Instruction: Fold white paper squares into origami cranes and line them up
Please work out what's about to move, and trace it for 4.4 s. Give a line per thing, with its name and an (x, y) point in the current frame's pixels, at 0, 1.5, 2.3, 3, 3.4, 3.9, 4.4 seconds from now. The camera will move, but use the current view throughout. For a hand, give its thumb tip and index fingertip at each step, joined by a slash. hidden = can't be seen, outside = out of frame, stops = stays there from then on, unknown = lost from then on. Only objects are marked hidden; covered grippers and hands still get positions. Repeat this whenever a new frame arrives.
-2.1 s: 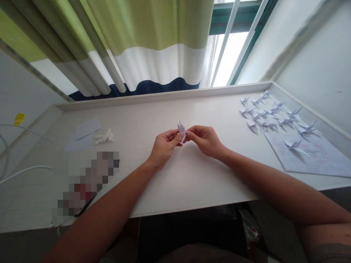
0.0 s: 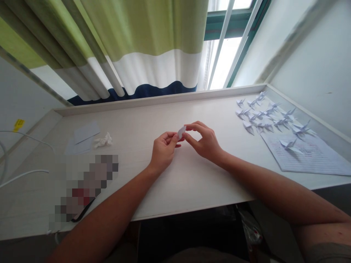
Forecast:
white paper crane (newly folded): (182, 132) (179, 133) (181, 135) (182, 136) (181, 136) (184, 141) (184, 141)
left hand: (182, 133)/(179, 135) (173, 128)/(178, 134) (182, 134)/(180, 137) (185, 135)/(182, 139) (183, 136)/(181, 138) (181, 137)/(181, 134) (181, 138)/(183, 132)
right hand: (184, 133)/(183, 130) (181, 140)/(176, 141) (182, 137)/(185, 143) (181, 138)/(186, 142) (180, 139)/(185, 143) (183, 143)/(188, 145) (183, 143)/(187, 145)

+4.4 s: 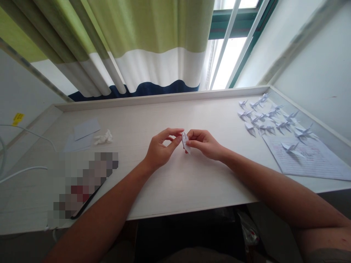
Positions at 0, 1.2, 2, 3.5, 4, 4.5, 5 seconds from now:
left hand: (182, 138)/(185, 131) (186, 138)/(179, 131) (184, 138)/(180, 136) (180, 141)/(181, 143) (180, 140)/(181, 141) (184, 141)/(182, 142) (183, 141)/(181, 139)
right hand: (184, 142)/(188, 144) (181, 143)/(187, 144) (182, 144)/(187, 144) (182, 150)/(185, 150) (182, 151)/(185, 151) stops

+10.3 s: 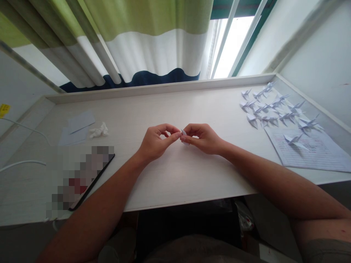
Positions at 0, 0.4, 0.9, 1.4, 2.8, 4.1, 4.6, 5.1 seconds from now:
white paper crane (newly folded): (184, 134) (183, 135) (184, 133) (183, 134) (181, 138) (179, 130) (176, 128) (215, 114)
left hand: (182, 134)/(180, 134) (183, 132)/(179, 136) (180, 131)/(179, 133) (179, 131)/(178, 135) (177, 131)/(175, 137) (180, 131)/(178, 135) (176, 127)/(175, 132) (197, 125)/(198, 111)
right hand: (179, 141)/(184, 140) (179, 138)/(184, 140) (180, 137)/(184, 139) (179, 139)/(185, 139) (179, 137)/(179, 141) (180, 136)/(181, 126) (182, 135)/(176, 135) (222, 124)/(216, 123)

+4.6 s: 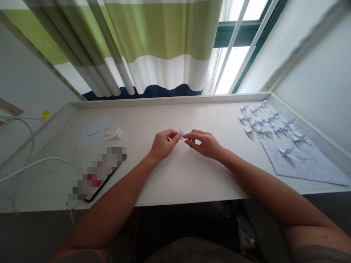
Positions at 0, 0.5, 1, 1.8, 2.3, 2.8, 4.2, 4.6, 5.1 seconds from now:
white paper crane (newly folded): (182, 135) (215, 125) (267, 143) (276, 151) (274, 153) (281, 150) (308, 155) (325, 157) (328, 161)
white paper crane: (287, 153) (287, 153) (287, 153) (287, 153) (287, 153) (291, 150) (334, 156) (341, 160) outside
lined paper pad with writing: (300, 160) (300, 160) (300, 160) (300, 160) (300, 160) (300, 160) (298, 165) (287, 161) (250, 164)
left hand: (182, 134)/(181, 139) (200, 133)/(201, 122) (256, 143)/(253, 144) (272, 145)/(271, 148) (270, 141)/(277, 143) (271, 146)/(267, 148) (283, 163)/(281, 159) (272, 163)/(270, 160) (239, 165)/(240, 162)
right hand: (187, 142)/(182, 141) (221, 134)/(216, 133) (277, 152)/(270, 151) (286, 158)/(278, 155) (282, 161)/(275, 156) (298, 158)/(290, 155) (301, 165)/(295, 160) (311, 164)/(307, 162) (311, 167)/(309, 170)

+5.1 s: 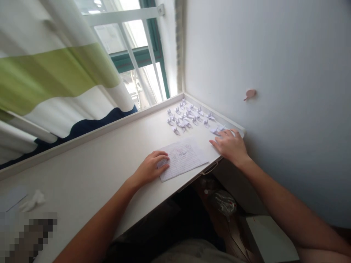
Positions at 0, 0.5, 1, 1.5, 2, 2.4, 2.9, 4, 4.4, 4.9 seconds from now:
lined paper pad with writing: (181, 157) (143, 153) (119, 143) stops
white paper square: (12, 199) (12, 199) (12, 199) (12, 207) (8, 217) (6, 199) (134, 150) (115, 157) (115, 157) (120, 166)
left hand: (168, 165)/(170, 161) (128, 172)/(131, 166) outside outside outside outside (124, 153)/(126, 156) (108, 160)/(108, 165) (103, 163)/(105, 159) (110, 167)/(110, 161)
right hand: (211, 141)/(215, 142) (156, 163)/(154, 157) (55, 187)/(54, 181) (16, 210)/(27, 206) outside/(9, 212) outside/(10, 196) (135, 149)/(145, 149) (114, 157)/(125, 157) (117, 155)/(122, 152) (116, 165)/(119, 159)

